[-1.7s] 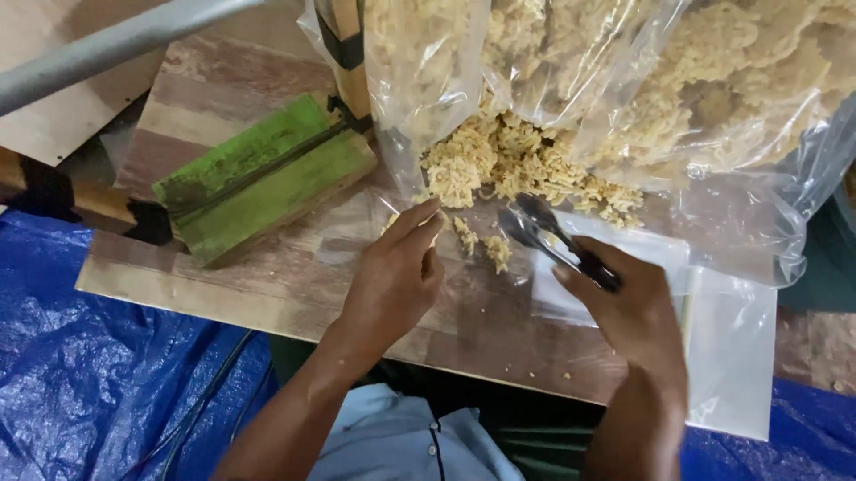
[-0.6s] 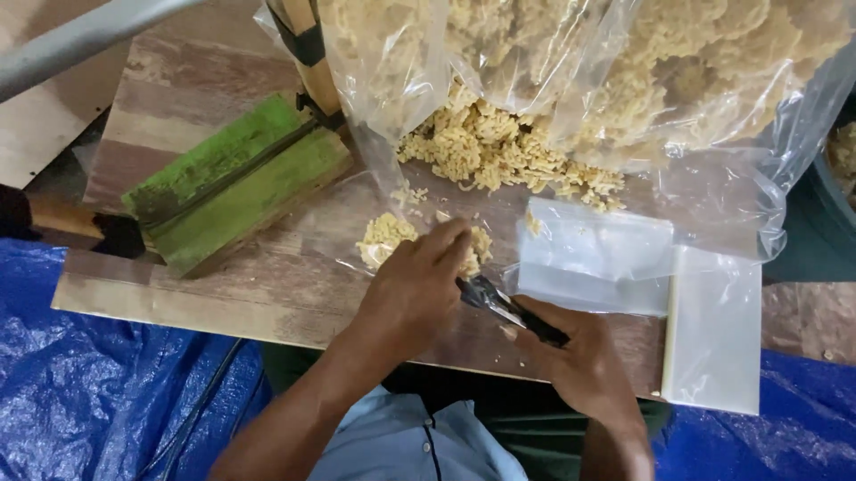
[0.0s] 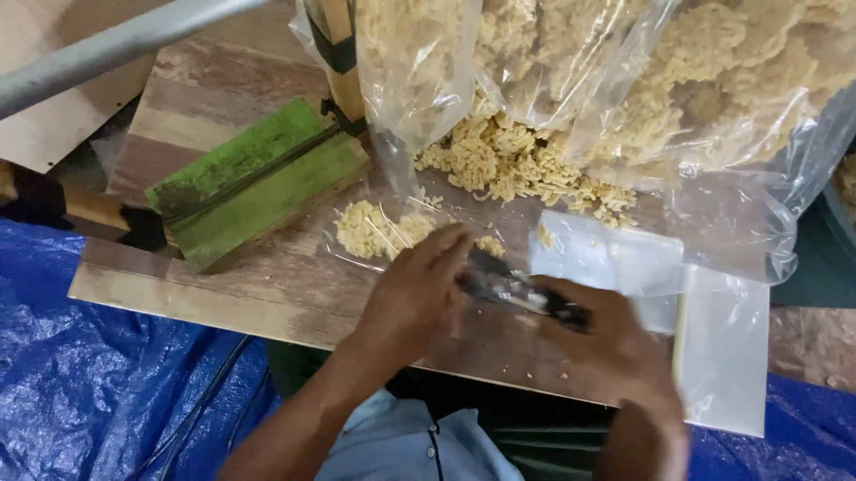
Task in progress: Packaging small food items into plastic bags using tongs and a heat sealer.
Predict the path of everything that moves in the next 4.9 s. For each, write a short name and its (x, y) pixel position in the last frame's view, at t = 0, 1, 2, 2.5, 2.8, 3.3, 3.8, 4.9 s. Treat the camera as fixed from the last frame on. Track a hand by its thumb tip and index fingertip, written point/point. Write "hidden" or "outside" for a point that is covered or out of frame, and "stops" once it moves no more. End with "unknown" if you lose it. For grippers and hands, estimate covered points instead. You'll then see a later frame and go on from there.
black and silver tongs: (524, 291) (565, 325) (562, 346) (547, 317) (577, 256) (560, 259) stops
small clear plastic bag: (381, 238) (394, 241) (422, 274) (408, 241) (422, 254) (409, 259) (389, 248) (392, 244)
round yellow cracker: hidden (501, 280) (445, 282) (431, 246) (433, 259) hidden hidden hidden
left hand: (452, 280)/(470, 241) (462, 283)/(488, 241) (523, 337)/(550, 309) (476, 306)/(501, 263) (415, 252)/(425, 181) (395, 224)/(395, 161) (369, 214)/(370, 154) (377, 265)/(356, 240)
right hand: (521, 322)/(524, 283) (576, 347)/(569, 317) (532, 344)/(526, 332) (559, 344)/(554, 303) (572, 288)/(607, 249) (448, 270)/(450, 242) (430, 248)/(432, 217) (449, 211)/(445, 220)

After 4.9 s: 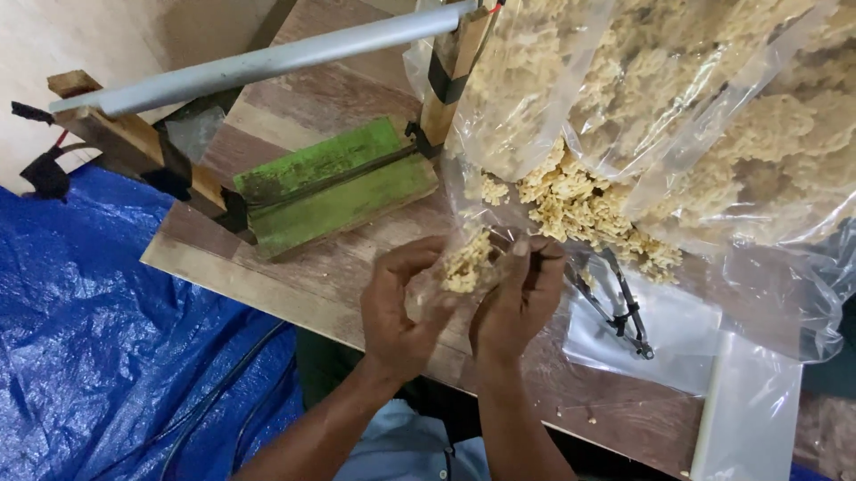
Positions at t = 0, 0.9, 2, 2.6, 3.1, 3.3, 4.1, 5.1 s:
small clear plastic bag: (464, 265) (449, 279) (473, 268) (474, 268) (481, 273) (475, 273) (486, 282) (453, 259)
left hand: (450, 280)/(431, 255) (405, 246)/(423, 243) (415, 242)/(427, 240) (447, 241)/(455, 237) (454, 237)/(463, 239) (461, 233)/(469, 239) (444, 227)/(452, 217) (406, 249)/(421, 229)
right hand: (521, 243)/(515, 251) (520, 262)/(517, 263) (524, 254)/(525, 259) (524, 252)/(528, 255) (551, 250)/(553, 260) (516, 252)/(518, 261) (547, 243)/(559, 241) (501, 254)/(501, 229)

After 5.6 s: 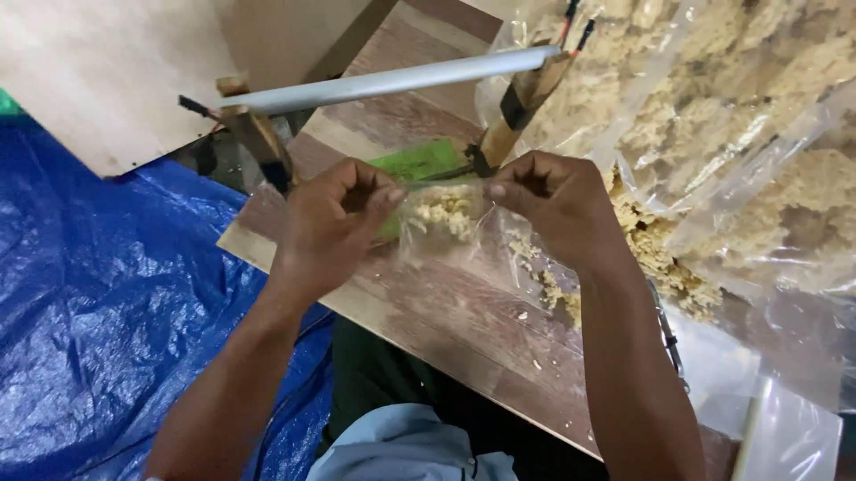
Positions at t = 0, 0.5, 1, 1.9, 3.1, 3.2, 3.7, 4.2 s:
small clear plastic bag: (441, 218) (430, 195) (425, 174) (427, 158) (545, 351) (555, 358) (605, 424) hidden
left hand: (397, 191)/(394, 196) (364, 156)/(376, 162) (348, 142)/(365, 144) (353, 125)/(361, 119) (541, 322)/(536, 327) (548, 331)/(542, 338) (620, 375)/(614, 386) (574, 368)/(580, 364)
right hand: (490, 192)/(494, 192) (487, 144)/(481, 152) (489, 121)/(479, 129) (485, 96)/(481, 109) (566, 336)/(568, 324) (584, 349)/(583, 336) (637, 422)/(647, 377) outside

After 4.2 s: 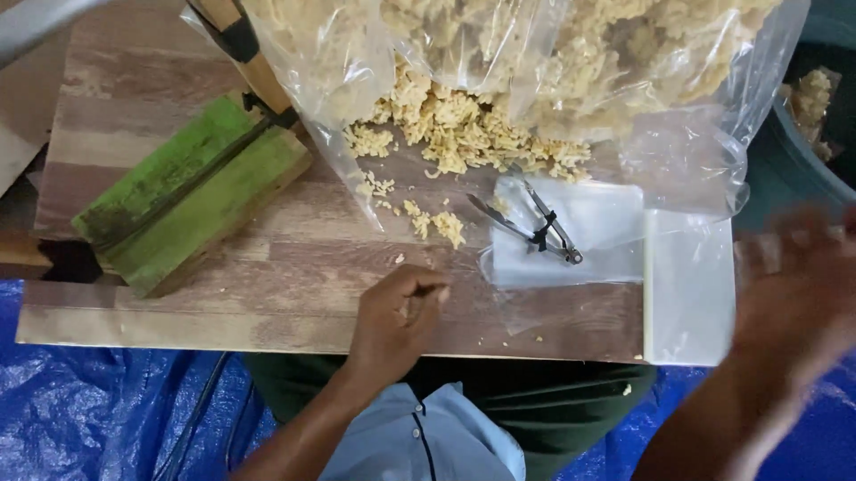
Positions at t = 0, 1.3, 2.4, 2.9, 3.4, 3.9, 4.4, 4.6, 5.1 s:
black and silver tongs: (531, 227) (531, 227) (531, 227) (531, 227) (501, 218) (448, 169) (439, 137) (473, 176) (515, 235)
small clear plastic bag: hidden (451, 276) (375, 256) (394, 277) (372, 291) (380, 292) (385, 278) (366, 267) (359, 209)
round yellow cracker: hidden hidden hidden hidden hidden hidden hidden (418, 129) (435, 193)
left hand: (443, 293)/(449, 285) (400, 288)/(415, 248) (364, 282)/(344, 281) (366, 303)/(387, 294) (349, 293)/(356, 267) (346, 292)/(357, 276) (349, 300)/(360, 277) (325, 294)/(339, 267) (328, 257)/(317, 206)
right hand: (841, 270)/(801, 228) (505, 265)/(508, 249) (390, 282)/(392, 281) (422, 288)/(421, 253) (500, 253)/(528, 214) (464, 191)/(454, 189) (459, 158)/(456, 159) (495, 196)/(487, 208) (522, 272)/(533, 234)

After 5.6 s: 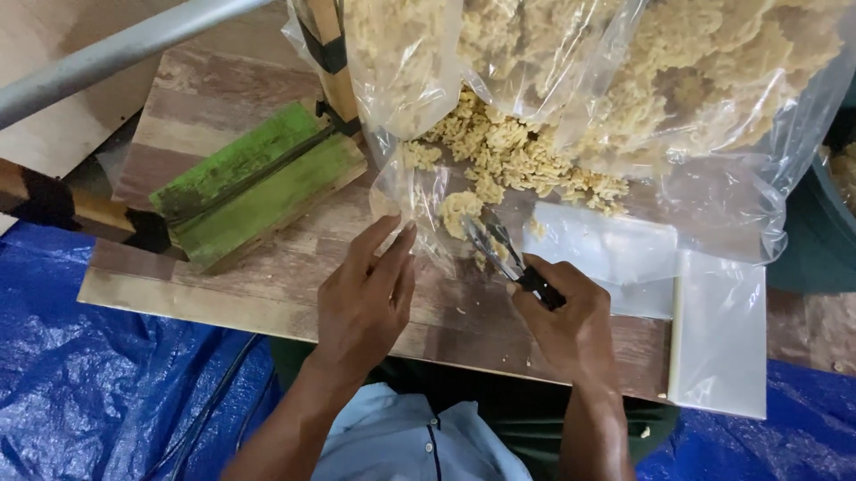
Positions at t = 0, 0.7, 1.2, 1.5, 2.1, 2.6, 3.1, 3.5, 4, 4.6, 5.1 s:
black and silver tongs: (508, 257) (582, 315) (587, 324) (587, 326) (552, 339) (550, 337) (539, 311) (525, 307) (489, 291) (572, 299) (527, 256)
small clear plastic bag: (417, 207) (453, 254) (435, 214) (443, 215) (477, 215) (481, 217) (456, 236) (461, 247) (432, 258) (372, 235) (381, 234)
round yellow cracker: (461, 212) (507, 238) (512, 242) (520, 245) (507, 271) (521, 263) (504, 247) (488, 244) (432, 253) (392, 236) (396, 229)
small yellow cracker piece: hidden hidden hidden hidden (502, 225) (502, 225) (502, 225) (502, 225) (502, 225) (502, 225) (494, 205)
left hand: (407, 255)/(415, 228) (463, 264)/(474, 211) (441, 233)/(449, 213) (424, 257)/(434, 247) (480, 268)/(491, 235) (494, 290)/(512, 251) (484, 307)/(500, 266) (477, 324)/(489, 276) (471, 315)/(471, 299) (424, 267)/(436, 246) (439, 268)/(451, 232)
right hand: (521, 290)/(524, 260) (589, 362)/(611, 308) (584, 365)/(605, 318) (589, 365)/(611, 322) (553, 381)/(565, 345) (540, 373)/(561, 345) (549, 347)/(539, 328) (533, 343)/(524, 317) (511, 329)/(492, 306) (576, 340)/(587, 297) (531, 285)/(535, 260)

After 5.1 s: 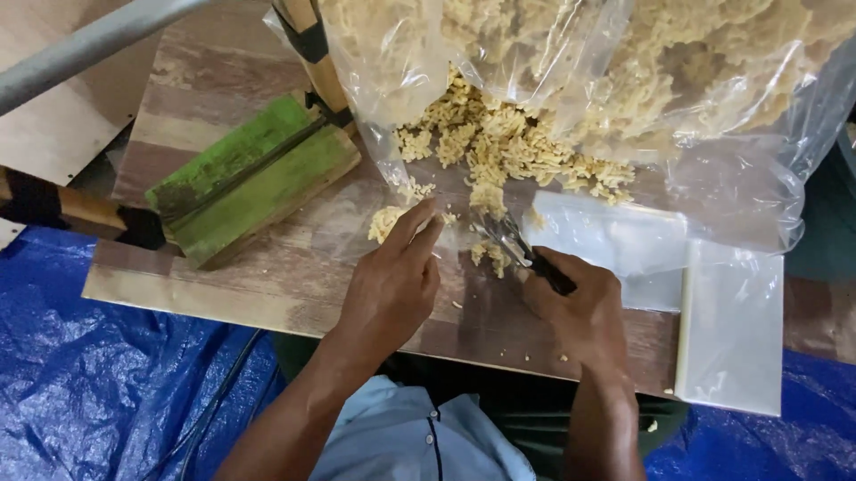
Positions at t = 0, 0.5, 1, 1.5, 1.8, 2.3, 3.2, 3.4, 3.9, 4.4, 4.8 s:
black and silver tongs: (522, 250) (512, 297) (564, 220) (499, 166) (538, 199) (526, 214) (512, 290) (606, 291) (580, 249) (616, 275) (533, 299)
small clear plastic bag: (372, 230) (385, 228) (377, 223) (366, 238) (370, 240) (349, 245) (394, 244) (389, 238) (395, 241) (389, 238) (386, 240)
round yellow cracker: (387, 224) (404, 221) (376, 216) (375, 233) (379, 234) (357, 240) (386, 239) stops
small yellow cracker piece: (487, 198) (474, 244) (430, 225) hidden hidden hidden hidden hidden hidden hidden hidden
round yellow cracker: hidden hidden hidden hidden hidden hidden (589, 262) (589, 262) (586, 280) (604, 281) (604, 281)
yellow cracker piece: hidden hidden hidden hidden hidden hidden (562, 206) (562, 206) (562, 206) (544, 213) (485, 301)
left hand: (431, 263)/(443, 226) (450, 270)/(464, 219) (431, 252)/(438, 194) (433, 268)/(441, 213) (440, 274)/(447, 219) (401, 274)/(411, 226) (466, 292)/(477, 239) (462, 277)/(472, 222) (467, 279)/(480, 225) (459, 277)/(474, 219) (451, 276)/(471, 219)
right hand: (527, 279)/(533, 253) (526, 332)/(519, 296) (552, 252)/(573, 215) (512, 200)/(524, 171) (546, 234)/(559, 199) (538, 241)/(547, 212) (514, 324)/(513, 288) (610, 338)/(619, 288) (609, 285)/(609, 251) (635, 310)/(626, 275) (570, 327)/(549, 301)

